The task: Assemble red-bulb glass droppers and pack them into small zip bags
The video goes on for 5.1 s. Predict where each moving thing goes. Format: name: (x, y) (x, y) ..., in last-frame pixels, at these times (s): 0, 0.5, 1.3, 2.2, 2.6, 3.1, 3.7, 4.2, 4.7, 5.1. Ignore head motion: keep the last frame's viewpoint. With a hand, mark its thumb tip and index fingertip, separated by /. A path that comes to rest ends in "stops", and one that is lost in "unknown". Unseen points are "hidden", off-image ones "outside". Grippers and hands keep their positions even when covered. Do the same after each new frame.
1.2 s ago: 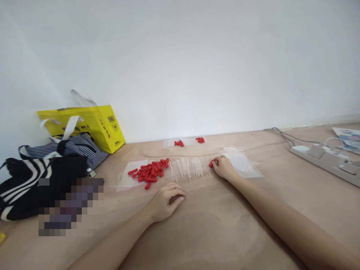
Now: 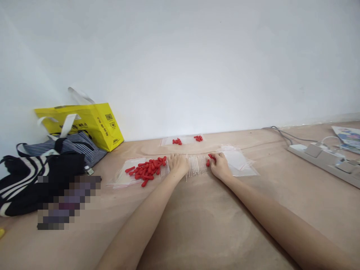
red rubber bulb: (212, 157) (203, 165) (193, 175) (196, 181) (196, 179) (196, 181) (196, 180) (197, 171) (211, 151) (212, 156)
glass dropper tube: hidden (176, 177) (184, 178) (187, 181) (187, 179) (187, 181) (187, 181) (188, 176) (213, 163) hidden
left hand: (186, 159)/(183, 162) (172, 180)/(174, 180) (181, 179)/(185, 179) (183, 182)/(188, 183) (184, 180)/(187, 180) (184, 182)/(185, 186) (185, 182)/(187, 185) (184, 181)/(186, 183) (182, 178)/(183, 176) (181, 180)/(181, 176)
right hand: (212, 160)/(208, 157) (203, 167)/(200, 167) (192, 177)/(189, 178) (191, 183)/(190, 184) (191, 183)/(191, 179) (192, 183)/(192, 183) (191, 182)/(192, 183) (193, 175)/(195, 166) (209, 156)/(208, 157) (212, 159)/(214, 160)

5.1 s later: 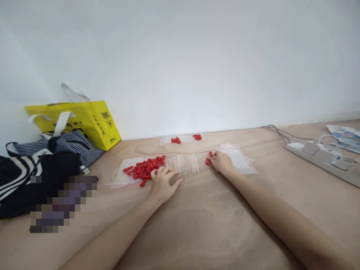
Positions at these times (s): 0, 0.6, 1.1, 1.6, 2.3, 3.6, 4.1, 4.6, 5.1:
red rubber bulb: (208, 161) (208, 161) (205, 165) (202, 168) (201, 168) (195, 181) (197, 183) (194, 183) (196, 179)
glass dropper tube: hidden hidden hidden hidden (181, 166) (186, 182) (187, 184) (186, 184) (186, 181)
left hand: (180, 180)/(180, 175) (181, 181)/(179, 179) (179, 178)/(176, 176) (176, 162)/(173, 163) (178, 168)/(178, 169) (179, 184)/(186, 183) (179, 185)/(187, 185) (181, 185)/(188, 185) (180, 182)/(182, 185)
right hand: (212, 158)/(213, 159) (207, 159)/(210, 159) (208, 158)/(209, 160) (203, 170)/(206, 173) (200, 172)/(198, 169) (193, 182)/(192, 184) (193, 186)/(191, 188) (189, 185)/(189, 187) (194, 182)/(193, 182)

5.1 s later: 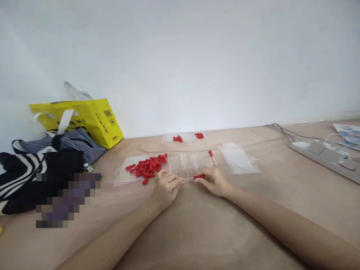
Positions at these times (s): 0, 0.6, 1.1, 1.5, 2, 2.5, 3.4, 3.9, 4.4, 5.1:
red rubber bulb: (199, 177) (200, 174) (197, 174) (194, 165) (194, 153) (215, 153) stops
red rubber bulb: hidden hidden hidden hidden hidden hidden hidden (147, 167) (156, 163) (180, 176)
glass dropper tube: (188, 179) (189, 177) (186, 174) (184, 170) (198, 169) hidden hidden hidden hidden (219, 163)
left hand: (182, 180)/(184, 183) (184, 180)/(186, 181) (181, 175)/(183, 177) (178, 173)/(182, 173) (186, 178)/(188, 175) (166, 171)/(164, 166) (153, 166)/(153, 164) (151, 165)/(151, 165) (157, 164)/(159, 161) (181, 179)/(184, 176)
right hand: (196, 180)/(195, 181) (196, 176)/(195, 176) (209, 157)/(210, 163) (209, 164)/(206, 159) (194, 160)/(194, 161) (217, 156)/(216, 158) (214, 157)/(214, 157) (212, 160)/(213, 163) (211, 158)/(212, 162) (200, 179)/(191, 174)

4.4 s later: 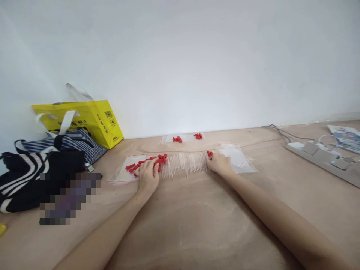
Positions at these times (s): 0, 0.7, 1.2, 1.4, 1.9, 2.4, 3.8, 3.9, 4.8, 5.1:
red rubber bulb: (156, 163) (179, 175) (178, 178) (181, 181) (183, 182) (183, 181) (211, 154) stops
red rubber bulb: hidden hidden hidden hidden hidden hidden hidden hidden (154, 164) (179, 186)
glass dropper tube: hidden (189, 174) (189, 178) (189, 180) (189, 182) (190, 181) hidden hidden hidden (217, 163)
glass dropper tube: hidden hidden hidden hidden hidden hidden hidden hidden (199, 159) (196, 183)
left hand: (157, 164)/(159, 161) (180, 178)/(183, 175) (183, 177)/(185, 178) (184, 179)/(185, 181) (185, 183)/(187, 186) (187, 183)/(187, 183) (159, 168)/(156, 165) (158, 168)/(155, 165) (159, 163)/(157, 162) (174, 187)/(176, 187)
right hand: (210, 158)/(210, 162) (198, 179)/(189, 174) (194, 181)/(189, 180) (196, 181)/(191, 183) (198, 182)/(192, 186) (195, 182)/(191, 184) (210, 161)/(210, 163) (209, 161)/(211, 163) (205, 164)/(206, 165) (205, 182)/(207, 183)

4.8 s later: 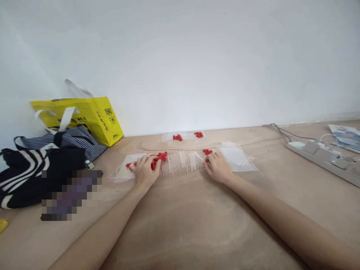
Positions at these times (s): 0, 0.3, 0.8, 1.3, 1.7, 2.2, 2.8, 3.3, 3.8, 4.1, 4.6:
red rubber bulb: (154, 162) (179, 183) (180, 183) (184, 172) (183, 174) (185, 178) (185, 176) (184, 175) (184, 178) (185, 174) (214, 152)
glass dropper tube: (200, 157) (196, 181) (193, 181) (192, 171) (191, 175) (191, 177) (191, 175) (191, 175) (190, 178) (193, 173) hidden
left hand: (159, 160)/(157, 160) (174, 185)/(176, 185) (181, 182)/(183, 183) (183, 174)/(186, 173) (184, 175)/(185, 175) (186, 178)/(188, 180) (186, 176)/(188, 176) (184, 176)/(188, 177) (185, 178)/(188, 180) (182, 176)/(185, 170) (164, 168)/(163, 162)
right hand: (205, 163)/(206, 163) (205, 180)/(207, 181) (197, 181)/(200, 181) (197, 173)/(193, 173) (196, 177)/(192, 177) (198, 177)/(192, 178) (195, 175)/(192, 174) (196, 175)/(194, 175) (195, 177)/(194, 180) (198, 171)/(196, 173) (218, 157)/(219, 156)

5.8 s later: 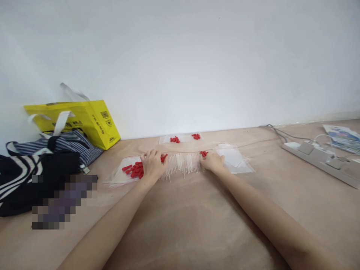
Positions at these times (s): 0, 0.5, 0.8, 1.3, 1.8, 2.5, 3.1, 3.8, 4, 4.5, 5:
red rubber bulb: hidden (176, 185) (176, 184) (176, 182) (179, 185) (181, 186) (180, 185) (206, 159) (211, 154) stops
glass dropper tube: hidden (193, 172) (188, 180) (185, 182) (187, 184) (188, 185) (188, 184) hidden hidden hidden hidden
left hand: (167, 157)/(164, 159) (180, 185)/(180, 184) (179, 185)/(180, 185) (179, 182)/(180, 184) (181, 185)/(182, 188) (184, 186)/(184, 188) (184, 185)/(183, 188) (166, 172)/(165, 166) (162, 171)/(161, 166) (157, 156)/(159, 156) (163, 153)/(164, 155)
right hand: (203, 159)/(205, 162) (200, 174)/(197, 174) (194, 182)/(192, 183) (194, 183)/(189, 184) (196, 182)/(190, 184) (192, 184)/(190, 186) (191, 183)/(188, 187) (206, 159)/(207, 160) (206, 159)/(206, 161) stops

